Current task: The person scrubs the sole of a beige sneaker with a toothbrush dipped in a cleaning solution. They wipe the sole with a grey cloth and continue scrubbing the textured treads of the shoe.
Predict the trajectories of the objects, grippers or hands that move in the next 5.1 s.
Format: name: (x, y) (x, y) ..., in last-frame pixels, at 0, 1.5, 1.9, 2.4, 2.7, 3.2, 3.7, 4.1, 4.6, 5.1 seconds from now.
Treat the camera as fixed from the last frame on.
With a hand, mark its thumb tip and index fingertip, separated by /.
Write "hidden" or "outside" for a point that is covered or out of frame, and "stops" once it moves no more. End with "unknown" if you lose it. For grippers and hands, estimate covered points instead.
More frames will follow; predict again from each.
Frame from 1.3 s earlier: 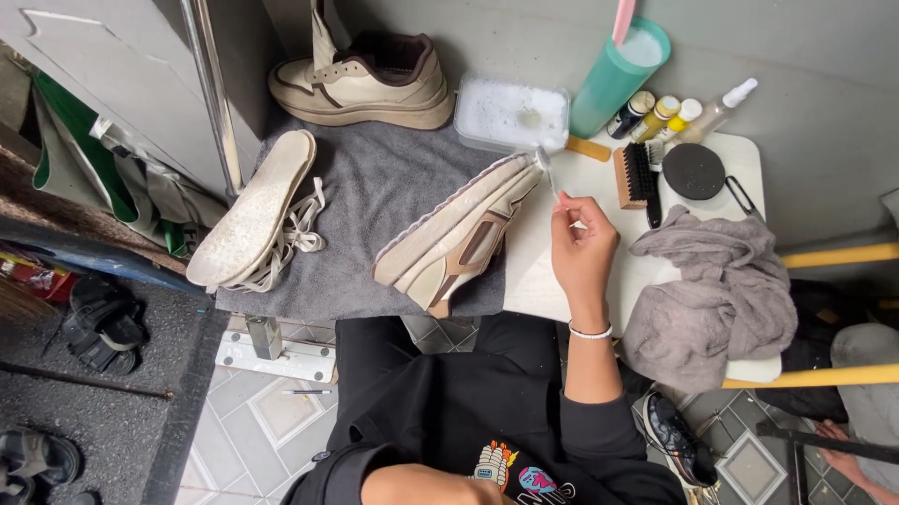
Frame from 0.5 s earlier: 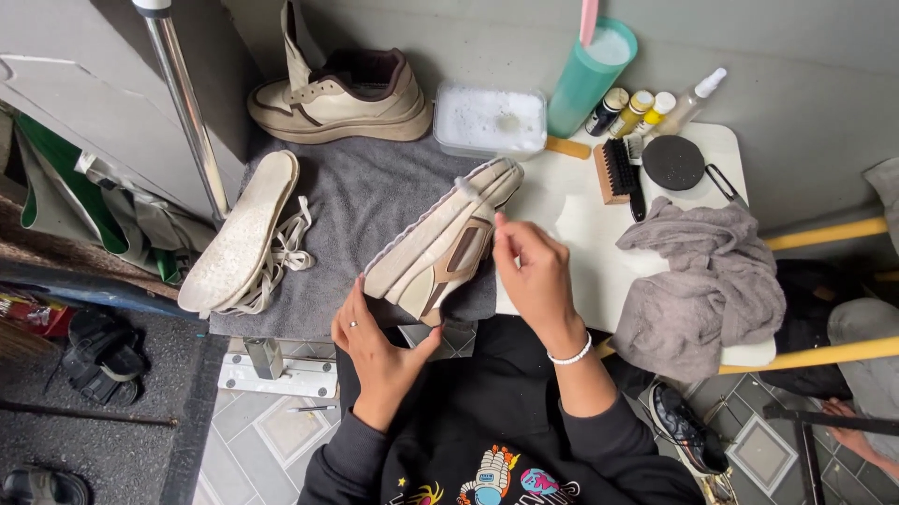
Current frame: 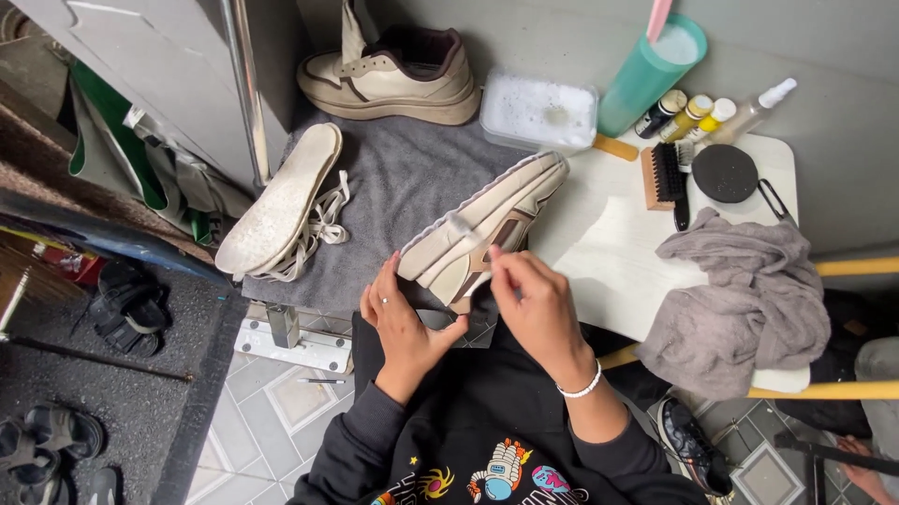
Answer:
toothbrush with clear handle: (479, 240) (547, 197) (541, 210) (529, 222) (481, 267) (544, 201) (582, 177) (489, 236) (580, 183) (455, 274)
right hand: (491, 272)/(486, 278) (556, 224)/(550, 231) (550, 242)/(544, 252) (544, 252)/(538, 258) (501, 292)/(495, 297) (555, 231)/(547, 236) (595, 202)/(588, 197) (515, 258)/(509, 260) (590, 210)/(584, 207) (475, 296)/(472, 298)

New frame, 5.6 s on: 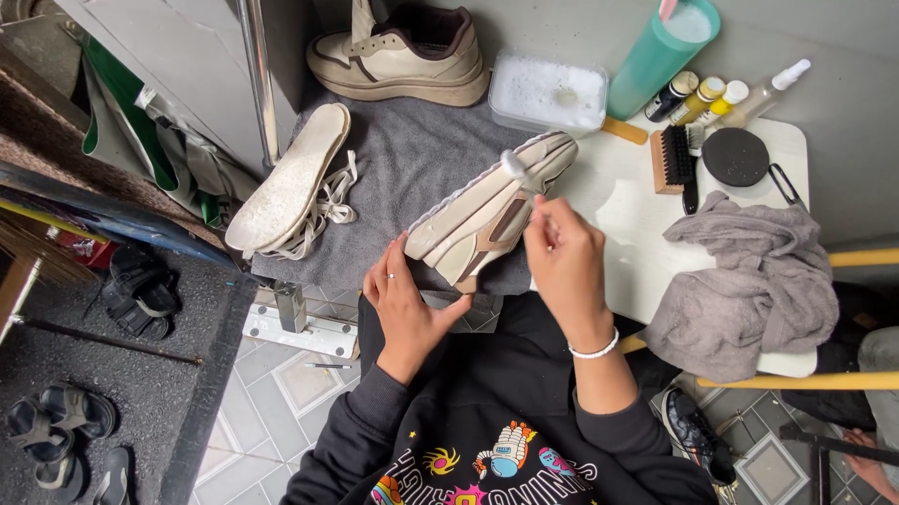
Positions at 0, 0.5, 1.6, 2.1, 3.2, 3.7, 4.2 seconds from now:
toothbrush with clear handle: (528, 187) (553, 178) (566, 182) (428, 285) (575, 178) (587, 151) (595, 142)
right hand: (538, 217)/(536, 225) (572, 213)/(564, 207) (575, 216)/(570, 217) (454, 299)/(448, 299) (581, 210)/(578, 210) (598, 189)/(594, 183) (607, 168)/(603, 158)

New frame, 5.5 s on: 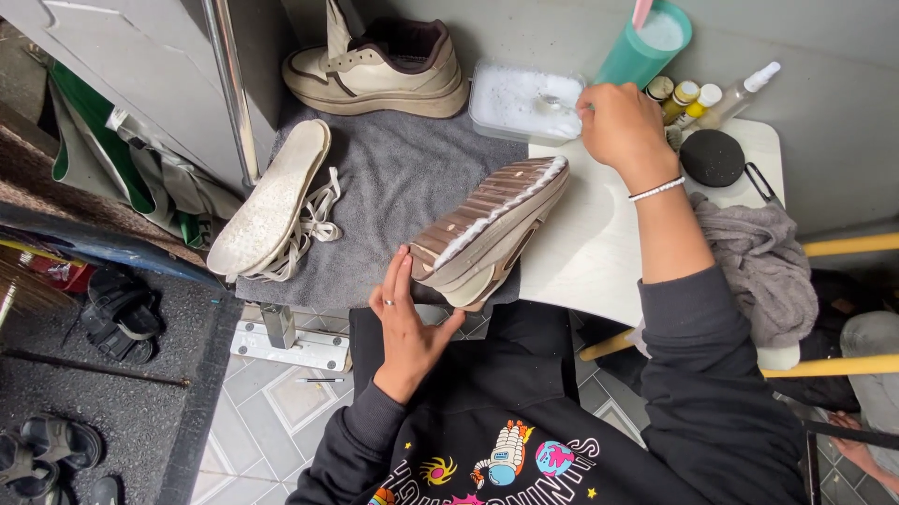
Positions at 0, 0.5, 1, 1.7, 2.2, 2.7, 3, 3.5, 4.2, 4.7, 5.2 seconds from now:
beige sneaker with brown sole: (487, 230) (491, 233) (505, 233) (505, 231) (499, 231) (492, 228) (492, 226) (508, 229) (520, 235) (524, 237) (515, 231)
toothbrush with clear handle: (567, 107) (566, 108) (568, 170) (598, 200) (608, 109) (570, 134) (571, 132) (551, 225) (561, 229) (603, 223) (571, 222)
left hand: (463, 305)/(408, 261) (499, 312)/(401, 254) (497, 304)/(422, 246) (506, 301)/(472, 251) (501, 301)/(462, 248) (498, 299)/(459, 247) (499, 299)/(459, 248) (505, 300)/(469, 249) (507, 299)/(476, 245) (509, 300)/(476, 246) (508, 297)/(465, 238)
right hand: (594, 116)/(580, 118) (587, 116)/(577, 116) (595, 179)/(585, 181) (623, 221)/(611, 212) (631, 135)/(620, 121) (587, 155)/(578, 146) (591, 152)/(582, 143) (599, 227)/(588, 228) (598, 241)/(591, 244) (626, 240)/(616, 241) (615, 236)/(605, 237)

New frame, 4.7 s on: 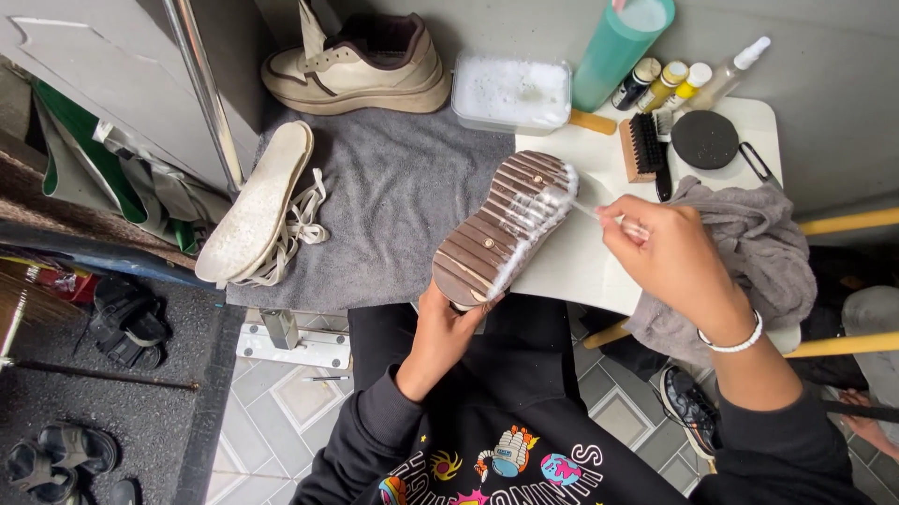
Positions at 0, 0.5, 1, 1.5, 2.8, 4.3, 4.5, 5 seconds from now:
beige sneaker with brown sole: (504, 227) (494, 222) (487, 233) (496, 229) (489, 211) stops
toothbrush with clear handle: (582, 209) (547, 209) (545, 217) (566, 194) (572, 191) (574, 162) (558, 158) (550, 155)
left hand: (492, 292)/(456, 239) (490, 289)/(445, 232) (479, 296)/(448, 255) (478, 286)/(460, 248) (468, 263)/(447, 226) (469, 273)/(448, 243) stops
right hand: (605, 226)/(596, 226) (592, 222)/(583, 224) (576, 228)/(571, 229) (587, 226)/(582, 231) (601, 213)/(590, 205) (591, 177)/(582, 173) (578, 173)/(571, 168) (566, 173)/(556, 168)

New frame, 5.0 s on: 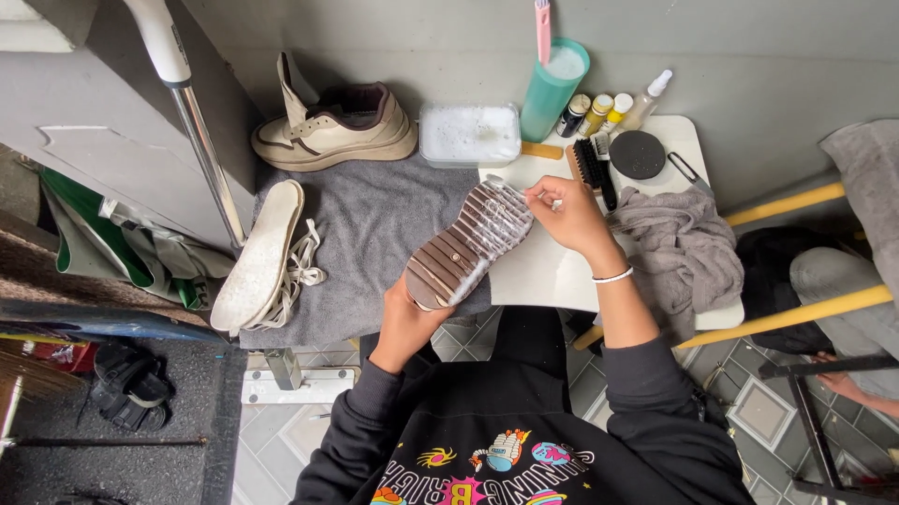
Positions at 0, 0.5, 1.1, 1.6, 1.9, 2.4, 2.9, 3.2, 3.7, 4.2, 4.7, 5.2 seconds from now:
beige sneaker with brown sole: (469, 244) (470, 245) (466, 243) (467, 240) (465, 242) (467, 242) (466, 245) (467, 242) (463, 241) (458, 234) stops
toothbrush with clear handle: (513, 191) (496, 134) (518, 199) (493, 235) (468, 254) (485, 241) (499, 263) (506, 261) (450, 265) (422, 268) (428, 282) (439, 280)
right hand: (527, 205)/(519, 201) (511, 144)/(509, 148) (538, 213)/(530, 207) (505, 262)/(493, 263) (488, 278)/(481, 284) (495, 269)/(491, 276) (517, 290)/(509, 294) (521, 291)/(513, 295) (470, 283)/(464, 292) (458, 271)/(457, 280) (459, 265)/(461, 275) (469, 266)/(469, 275)

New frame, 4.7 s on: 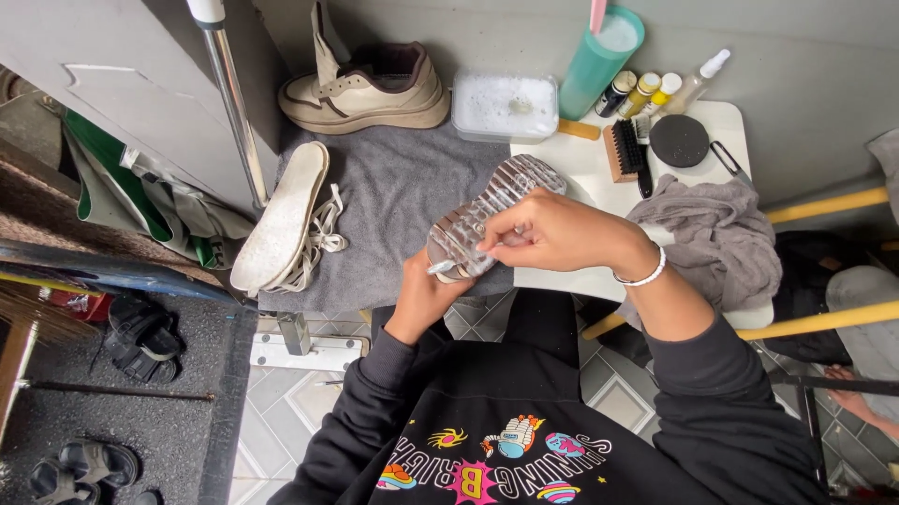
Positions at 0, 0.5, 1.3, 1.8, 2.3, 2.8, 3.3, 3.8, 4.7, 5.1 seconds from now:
toothbrush with clear handle: (462, 258) (473, 257) (475, 231) (495, 220) (529, 186) (548, 166) (528, 229) (472, 249) (582, 194) (571, 203)
right hand: (496, 244)/(497, 254) (505, 246)/(505, 255) (507, 241)/(498, 245) (524, 229)/(518, 229) (547, 197)/(542, 196) (563, 181)/(557, 180) (554, 242)/(545, 242) (498, 266)/(491, 275) (594, 216)/(587, 213) (589, 223)/(580, 219)

